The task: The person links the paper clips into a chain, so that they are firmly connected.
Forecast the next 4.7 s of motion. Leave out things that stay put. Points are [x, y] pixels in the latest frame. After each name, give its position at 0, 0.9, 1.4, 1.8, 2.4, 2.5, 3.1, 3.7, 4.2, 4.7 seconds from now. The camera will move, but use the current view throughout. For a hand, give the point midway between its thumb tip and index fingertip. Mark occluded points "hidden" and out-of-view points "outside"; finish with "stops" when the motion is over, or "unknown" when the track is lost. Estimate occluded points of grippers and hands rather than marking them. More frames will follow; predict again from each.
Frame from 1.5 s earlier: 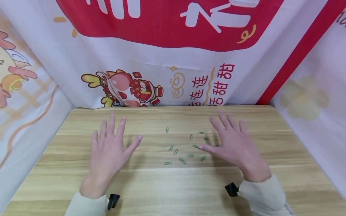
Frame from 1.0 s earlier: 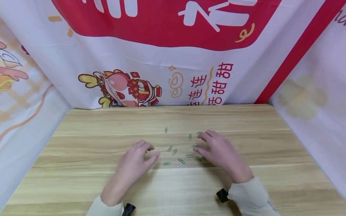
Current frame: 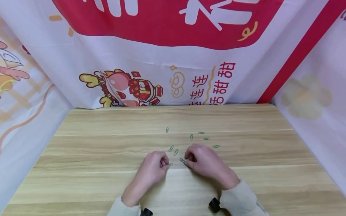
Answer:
green paper clip: [169, 165] [173, 151] [181, 136] [185, 137] [186, 140] [186, 140] stops
green paper clip: [183, 161] [185, 151] [190, 135] [189, 135] [188, 139] stops
left hand: [166, 166] [171, 152] [177, 138] [181, 138] [183, 141] [183, 141] [183, 143] stops
right hand: [183, 160] [183, 151] [190, 136] [190, 136] [188, 139] [188, 140] [191, 137] [193, 136] stops

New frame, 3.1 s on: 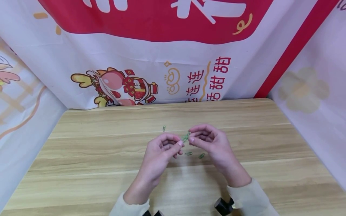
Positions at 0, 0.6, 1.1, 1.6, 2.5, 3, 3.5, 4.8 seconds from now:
green paper clip: [184, 140] [184, 140] [184, 140] [184, 140] [178, 144] hidden hidden hidden
green paper clip: [188, 136] [188, 137] [187, 137] [187, 137] [183, 143] [178, 140] [173, 136] [174, 137]
green paper clip: [202, 156] [202, 156] [202, 156] [202, 156] [202, 156] [202, 156] [201, 156] [188, 132]
left hand: [180, 142] [181, 143] [182, 143] [181, 143] [177, 140] [178, 142] [172, 139] [172, 140]
right hand: [187, 135] [190, 134] [190, 135] [190, 135] [184, 138] [193, 145] [199, 155] [187, 131]

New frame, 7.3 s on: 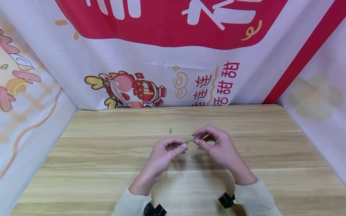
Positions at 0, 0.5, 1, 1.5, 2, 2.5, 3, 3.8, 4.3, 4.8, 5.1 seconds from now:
green paper clip: [191, 140] [189, 145] [181, 141] [183, 139] [183, 139] [185, 140] [185, 141] [188, 144] stops
green paper clip: [194, 157] [194, 157] [194, 157] [194, 158] [194, 145] [197, 139] [196, 140] [193, 140] stops
right hand: [191, 138] [188, 141] [192, 154] [194, 158] [193, 146] [194, 135] [194, 139] [192, 138] [191, 138] [188, 141] [189, 141]

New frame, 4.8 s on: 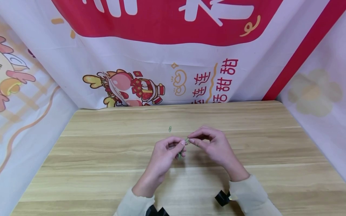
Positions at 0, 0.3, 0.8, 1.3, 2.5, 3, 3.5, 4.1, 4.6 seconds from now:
green paper clip: [188, 140] [189, 139] [194, 137] [190, 143] [174, 140] [175, 140] [180, 129] [184, 130] [185, 132]
green paper clip: [200, 145] [200, 145] [200, 145] hidden [199, 145] [198, 145] [192, 127] [190, 126] [189, 128]
left hand: [183, 142] [183, 142] [185, 145] [186, 145] [170, 144] [171, 143] [176, 132] [180, 134] [181, 135]
right hand: [187, 138] [188, 139] [194, 134] [190, 137] [198, 144] [198, 146] [192, 129] stops

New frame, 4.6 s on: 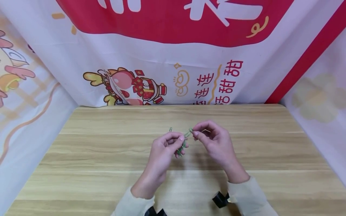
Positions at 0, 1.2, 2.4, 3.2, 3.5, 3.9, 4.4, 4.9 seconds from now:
green paper clip: [191, 131] [191, 137] [175, 127] [175, 128] [176, 128] [177, 129] [179, 129] [182, 133]
green paper clip: hidden hidden [178, 154] [188, 143] [189, 142] [187, 146] [189, 140] [194, 132]
left hand: [182, 138] [184, 136] [171, 130] [171, 131] [172, 131] [174, 132] [175, 133] [179, 136]
right hand: [191, 131] [191, 133] [177, 153] [180, 141] [184, 140] [184, 145] [186, 139] [193, 130]

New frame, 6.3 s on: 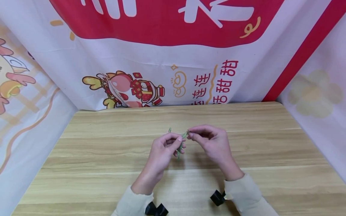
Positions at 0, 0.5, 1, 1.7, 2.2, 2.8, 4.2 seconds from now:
green paper clip: [210, 139] [210, 139] [210, 139] [210, 139] [210, 139] [210, 139] [192, 133]
right hand: [187, 132] [187, 132] [187, 133] [189, 133] [190, 131] [209, 138] [192, 133]

